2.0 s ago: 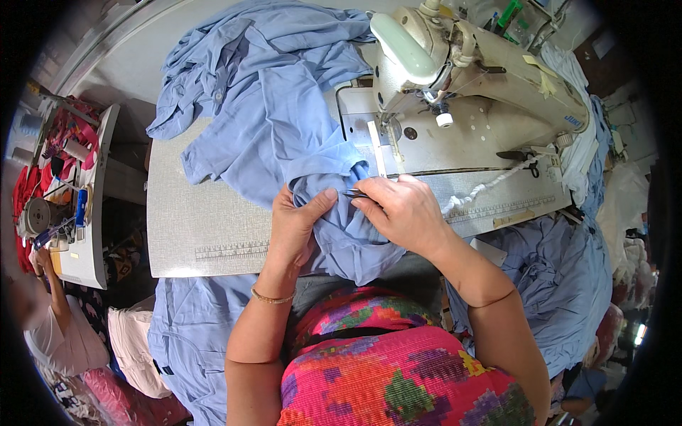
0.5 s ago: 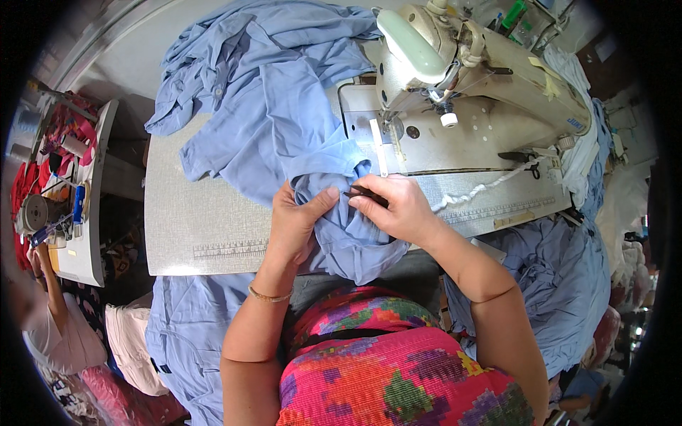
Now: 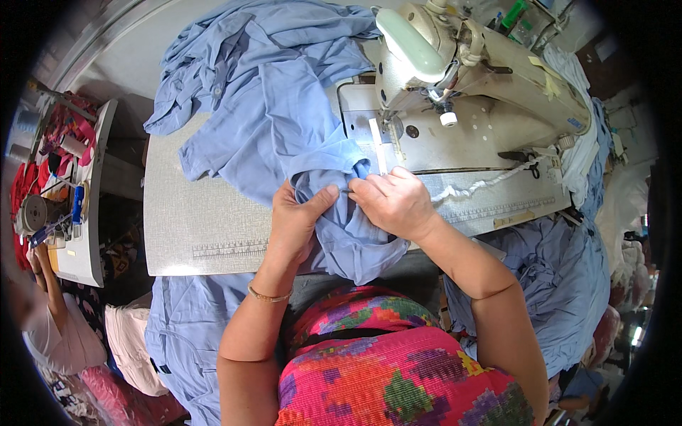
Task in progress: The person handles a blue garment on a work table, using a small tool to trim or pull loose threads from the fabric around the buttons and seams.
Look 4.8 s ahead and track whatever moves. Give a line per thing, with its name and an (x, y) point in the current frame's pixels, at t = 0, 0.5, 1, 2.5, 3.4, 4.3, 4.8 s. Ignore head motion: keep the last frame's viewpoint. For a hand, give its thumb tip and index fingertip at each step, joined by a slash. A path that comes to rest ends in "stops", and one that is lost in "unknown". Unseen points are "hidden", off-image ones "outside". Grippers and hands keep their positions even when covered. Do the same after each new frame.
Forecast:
black thread snips on a white cord: (360, 191) (351, 191) (352, 193) (402, 163) (444, 151) stops
left hand: (335, 188)/(330, 171) (335, 188)/(329, 172) (336, 188)/(330, 173) (321, 187)/(325, 175) (296, 172)/(333, 162) (347, 200)/(340, 187) (352, 202)/(349, 191)
right hand: (355, 196)/(357, 187) (351, 198)/(357, 191) (351, 199)/(357, 192) (394, 175)/(389, 158) (326, 218)/(332, 198) (358, 198)/(347, 185) (364, 194)/(363, 189)

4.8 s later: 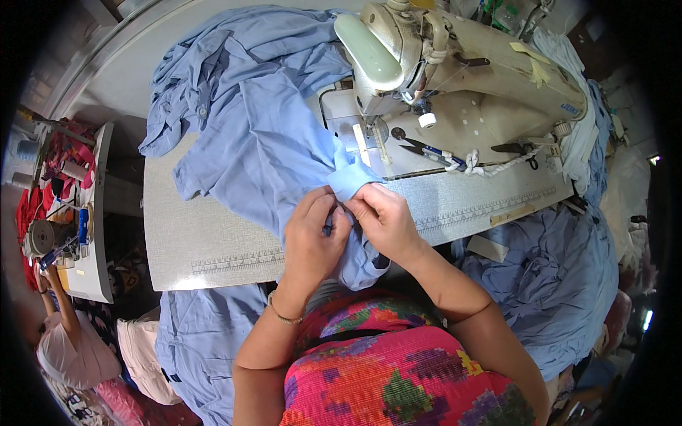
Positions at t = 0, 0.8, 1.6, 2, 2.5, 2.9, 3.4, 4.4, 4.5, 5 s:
black thread snips on a white cord: (429, 152) (429, 152) (429, 152) (430, 153) (390, 202) (373, 204) stops
left hand: (339, 211)/(335, 200) (341, 206)/(340, 205) (338, 209)/(340, 219) (341, 204)/(333, 221) (340, 201)/(335, 216) (341, 202)/(340, 216) (342, 201)/(343, 212) stops
right hand: (349, 203)/(349, 197) (351, 198)/(344, 194) (361, 211)/(343, 181) (450, 167)/(437, 148) (399, 210)/(395, 194) (386, 215)/(384, 200) (386, 216)/(384, 201) (381, 216)/(378, 199) stops

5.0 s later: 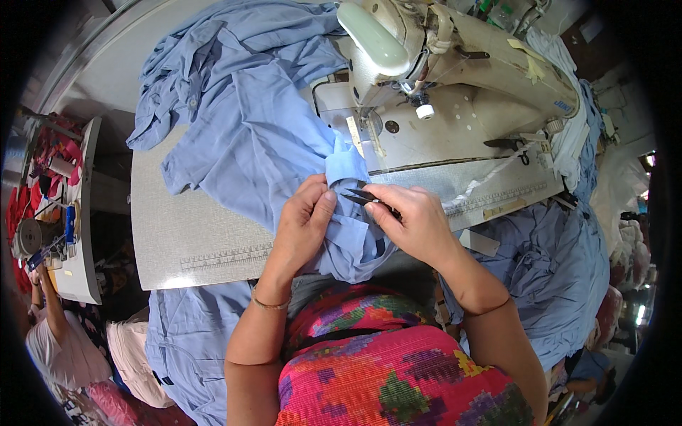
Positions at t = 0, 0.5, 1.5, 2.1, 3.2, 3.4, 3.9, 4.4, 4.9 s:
black thread snips on a white cord: (367, 198) (361, 198) (351, 198) (369, 189) (363, 194) (360, 193) (380, 197) (360, 197) (384, 188)
right hand: (372, 209)/(370, 192) (362, 206)/(362, 193) (353, 203)/(353, 194) (353, 199)/(359, 186) (347, 205)/(354, 195) (349, 200)/(355, 189) (355, 206)/(359, 198) (348, 205)/(354, 194) (357, 194)/(367, 191)

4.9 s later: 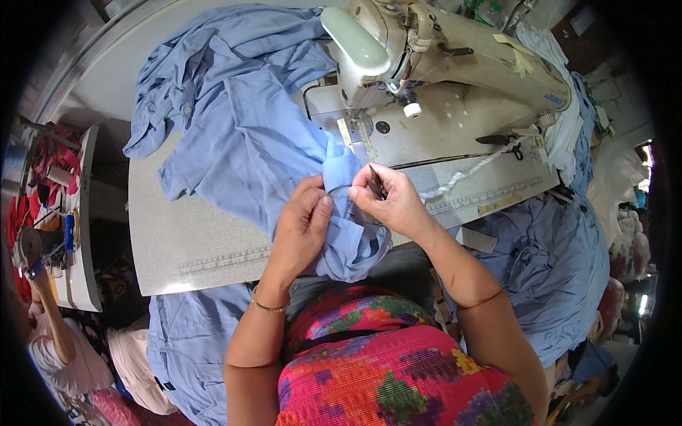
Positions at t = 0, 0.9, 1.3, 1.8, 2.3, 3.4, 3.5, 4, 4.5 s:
black thread snips on a white cord: (376, 187) (350, 195) (361, 195) (356, 199) (354, 200) (346, 198) (347, 199) (348, 199) (367, 196)
right hand: (351, 194)/(361, 191) (357, 206)/(366, 197) (349, 207)/(354, 194) (345, 207)/(349, 197) (344, 208)/(348, 197) (345, 203)/(346, 194) (346, 202)/(346, 194) (345, 205)/(346, 198) (345, 205)/(349, 193)

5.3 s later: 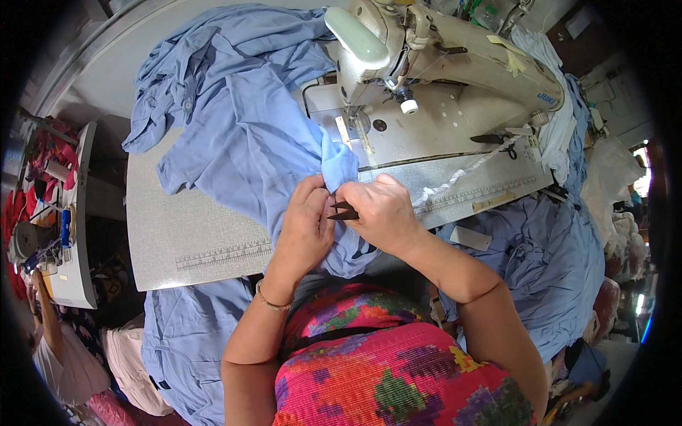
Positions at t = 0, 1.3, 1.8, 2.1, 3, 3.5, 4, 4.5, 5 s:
light blue shirt: (273, 155) (277, 153) (279, 154) (280, 154) (279, 155) (279, 154) (283, 156) (289, 153) (283, 155)
black thread snips on a white cord: (346, 211) (374, 185) (381, 183) (381, 189) (373, 183) (382, 190) (347, 155) (383, 175) (362, 180)
left hand: (330, 202)/(331, 197) (351, 217)/(340, 190) (341, 206)/(336, 192) (338, 200)/(336, 190) (334, 194)/(337, 197) (334, 186)/(336, 187) (313, 160)/(317, 164) (337, 173)/(342, 173) (335, 175)/(343, 175)
right hand: (336, 210)/(349, 202) (349, 191)/(344, 190) (350, 191)/(358, 192) (348, 194)/(357, 190) (349, 190)/(343, 170) (356, 199)/(368, 177) (333, 162)/(338, 152) (372, 184)/(367, 167) (367, 190)/(363, 177)

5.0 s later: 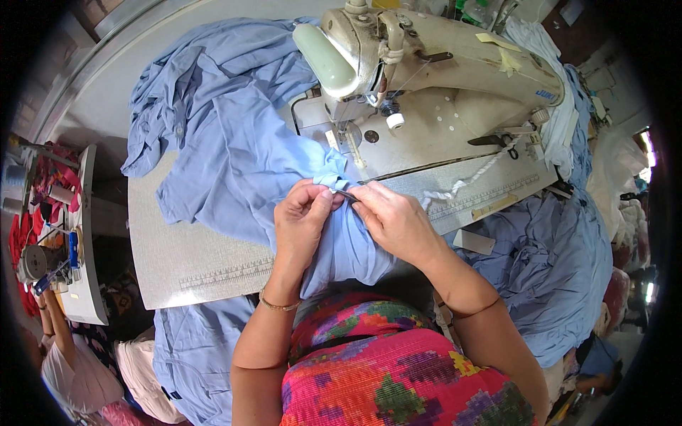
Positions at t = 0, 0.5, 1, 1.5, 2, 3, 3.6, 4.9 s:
right hand: (358, 207)/(354, 194) (361, 202)/(354, 191) (358, 205)/(352, 190) (349, 200)/(349, 190) (346, 195)/(348, 184) (348, 197)/(349, 188) stops

